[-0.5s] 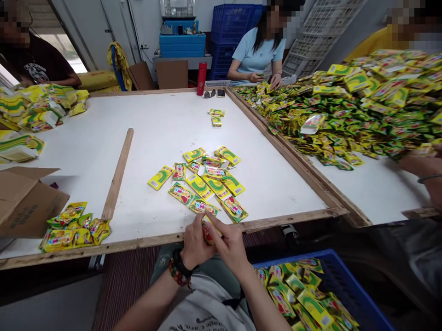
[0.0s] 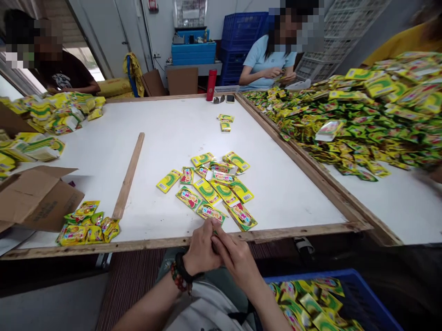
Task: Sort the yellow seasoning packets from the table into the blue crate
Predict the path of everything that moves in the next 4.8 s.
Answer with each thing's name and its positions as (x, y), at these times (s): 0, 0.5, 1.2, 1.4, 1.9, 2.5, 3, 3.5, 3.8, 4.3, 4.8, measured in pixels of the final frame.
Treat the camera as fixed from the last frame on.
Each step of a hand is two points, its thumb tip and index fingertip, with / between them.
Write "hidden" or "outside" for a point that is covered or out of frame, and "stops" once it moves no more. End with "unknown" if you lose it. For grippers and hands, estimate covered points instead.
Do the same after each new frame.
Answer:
yellow seasoning packet: (168, 180) (167, 178) (210, 233) (210, 239) (209, 230) hidden hidden hidden hidden hidden hidden
yellow seasoning packet: (187, 175) (187, 175) (187, 175) (187, 175) (187, 175) (188, 175) (212, 209) (199, 221) (212, 234) (213, 228) hidden
yellow seasoning packet: (189, 197) (189, 197) (189, 197) (189, 197) (189, 197) (189, 197) (189, 197) (189, 197) (189, 197) (189, 197) (194, 207)
left hand: (223, 247)/(222, 224) (171, 184)/(170, 179) (218, 238)/(206, 220) (220, 241)/(208, 226) (220, 237)/(214, 219) (191, 180)/(181, 172) (197, 205)/(214, 198) (212, 222)/(195, 207) (221, 240)/(207, 222) (222, 238)/(209, 217) (187, 211)/(196, 198)

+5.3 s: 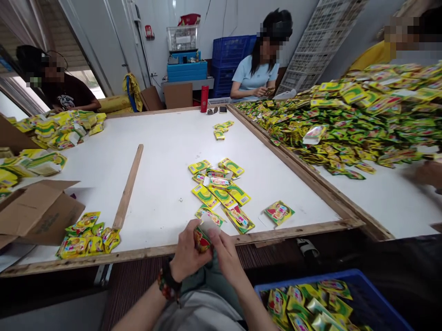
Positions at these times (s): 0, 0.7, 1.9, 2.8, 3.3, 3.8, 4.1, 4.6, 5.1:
yellow seasoning packet: (209, 216) (209, 216) (216, 237) (214, 238) hidden hidden hidden hidden hidden
yellow seasoning packet: (205, 196) (205, 196) (205, 196) (205, 196) (212, 200) (215, 230) (217, 237) (220, 231) hidden
left hand: (205, 244)/(200, 222) (219, 245)/(211, 226) (220, 248)/(213, 222) (221, 246)/(216, 224) (205, 203)/(212, 200) (218, 243)/(205, 215) (221, 246)/(209, 228) (228, 251)/(220, 221) (212, 234)/(214, 218)
right hand: (210, 228)/(197, 227) (207, 239)/(201, 224) (221, 240)/(212, 225) (214, 236)/(206, 224) (252, 242)/(246, 230) (220, 222)/(213, 229) (216, 232)/(210, 219) (214, 234)/(210, 219) (295, 262)/(298, 250)

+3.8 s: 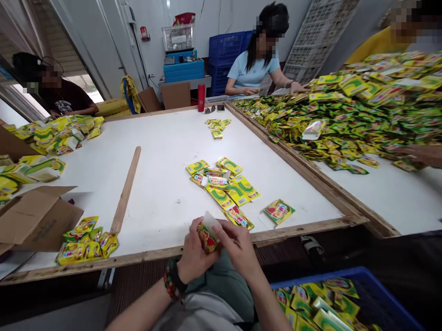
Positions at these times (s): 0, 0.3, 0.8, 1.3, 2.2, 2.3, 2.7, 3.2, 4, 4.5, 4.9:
yellow seasoning packet: (278, 211) (278, 211) (278, 211) (278, 211) (214, 226) (212, 230) (211, 236) (214, 235) (212, 232) (217, 242) hidden
left hand: (216, 246)/(201, 217) (219, 249)/(206, 231) (226, 253)/(217, 222) (210, 236)/(211, 220) (223, 231)/(206, 210) (220, 233)/(204, 214) (223, 239)/(210, 220) (222, 239)/(214, 233) (222, 238)/(210, 230) (222, 245)/(218, 234) (221, 218)/(225, 220)
right hand: (215, 225)/(209, 232) (211, 235)/(206, 221) (211, 237)/(206, 221) (296, 263)/(299, 251) (221, 232)/(221, 237) (220, 229)/(218, 230) (214, 237)/(204, 222) (207, 238)/(201, 223) (204, 233)/(201, 216) (220, 243)/(209, 227) (240, 228)/(246, 208)

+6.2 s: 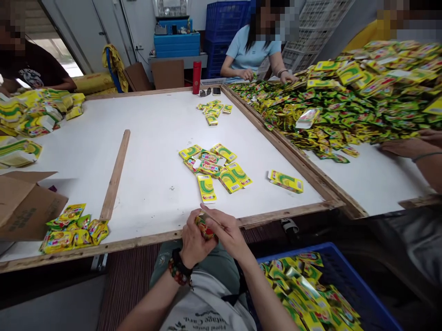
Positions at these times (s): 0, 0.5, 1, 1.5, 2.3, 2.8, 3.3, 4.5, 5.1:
yellow seasoning packet: (206, 188) (206, 188) (208, 187) (204, 213) (212, 228) (210, 225) (270, 226) hidden hidden
yellow seasoning packet: (210, 167) (210, 167) (210, 167) (210, 167) (210, 167) (210, 167) (210, 167) (221, 179) (210, 208)
left hand: (213, 230)/(201, 211) (214, 231)/(199, 209) (206, 205)/(218, 197) (212, 210)/(197, 190) (220, 233)/(210, 218) (219, 236)/(210, 220) (255, 236)/(262, 196) (207, 181)/(208, 178) (216, 210)/(198, 197)
right hand: (205, 220)/(197, 210) (203, 218)/(197, 207) (262, 246)/(260, 238) (209, 222)/(203, 205) (210, 221)/(205, 212) (208, 231)/(201, 212) (273, 228)/(278, 213) (227, 189)/(228, 173) (218, 218)/(208, 209)

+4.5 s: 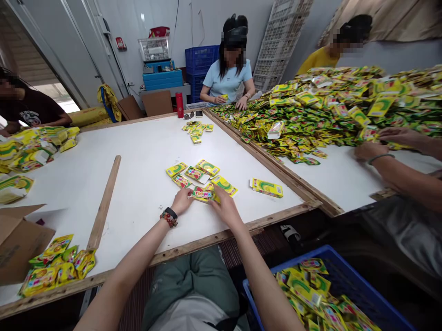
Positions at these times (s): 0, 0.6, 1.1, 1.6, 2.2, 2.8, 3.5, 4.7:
yellow seasoning packet: (202, 194) (187, 222) (192, 227) (191, 228) hidden hidden hidden hidden
yellow seasoning packet: hidden hidden hidden (258, 192) (264, 187) (200, 232) (197, 233) hidden
yellow seasoning packet: (266, 188) (266, 188) (266, 188) (266, 188) (266, 188) (266, 188) (266, 188) (192, 228)
left hand: (194, 197)/(194, 194) (201, 225)/(182, 213) (208, 237)/(197, 222) (206, 240)/(199, 225) (207, 235)/(204, 221) (212, 241)/(202, 225) (208, 239)/(203, 227) (208, 234)/(194, 214)
right hand: (211, 202)/(211, 188) (201, 232)/(192, 225) (194, 229)/(190, 219) (197, 240)/(185, 227) (251, 193)/(267, 180) (207, 228)/(199, 224) (194, 238)/(188, 223) (207, 242)/(195, 230)

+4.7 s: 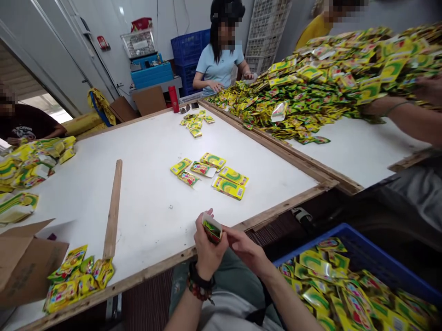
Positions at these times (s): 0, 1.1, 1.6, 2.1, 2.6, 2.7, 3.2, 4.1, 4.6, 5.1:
yellow seasoning packet: (229, 188) (229, 188) (226, 186) (212, 226) (218, 232) (217, 231) (215, 234) hidden hidden hidden
yellow seasoning packet: (234, 177) (234, 177) (234, 177) (234, 177) (234, 177) (234, 177) (234, 177) (225, 183) (217, 230) (223, 235)
left hand: (225, 231)/(208, 212) (226, 236)/(219, 226) (221, 227)/(224, 227) (224, 231)/(202, 209) (228, 237)/(212, 218) (229, 237)/(217, 218) (225, 236)/(219, 226) (217, 227)/(214, 214) (227, 237)/(206, 217) (234, 242)/(220, 227)
right hand: (227, 240)/(211, 228) (214, 241)/(202, 227) (233, 199)/(231, 185) (218, 226)/(203, 213) (213, 236)/(205, 221) (212, 235)/(205, 221) (209, 238)/(200, 221) (230, 190)/(225, 185) (225, 223)/(218, 232) (217, 243)/(208, 226)

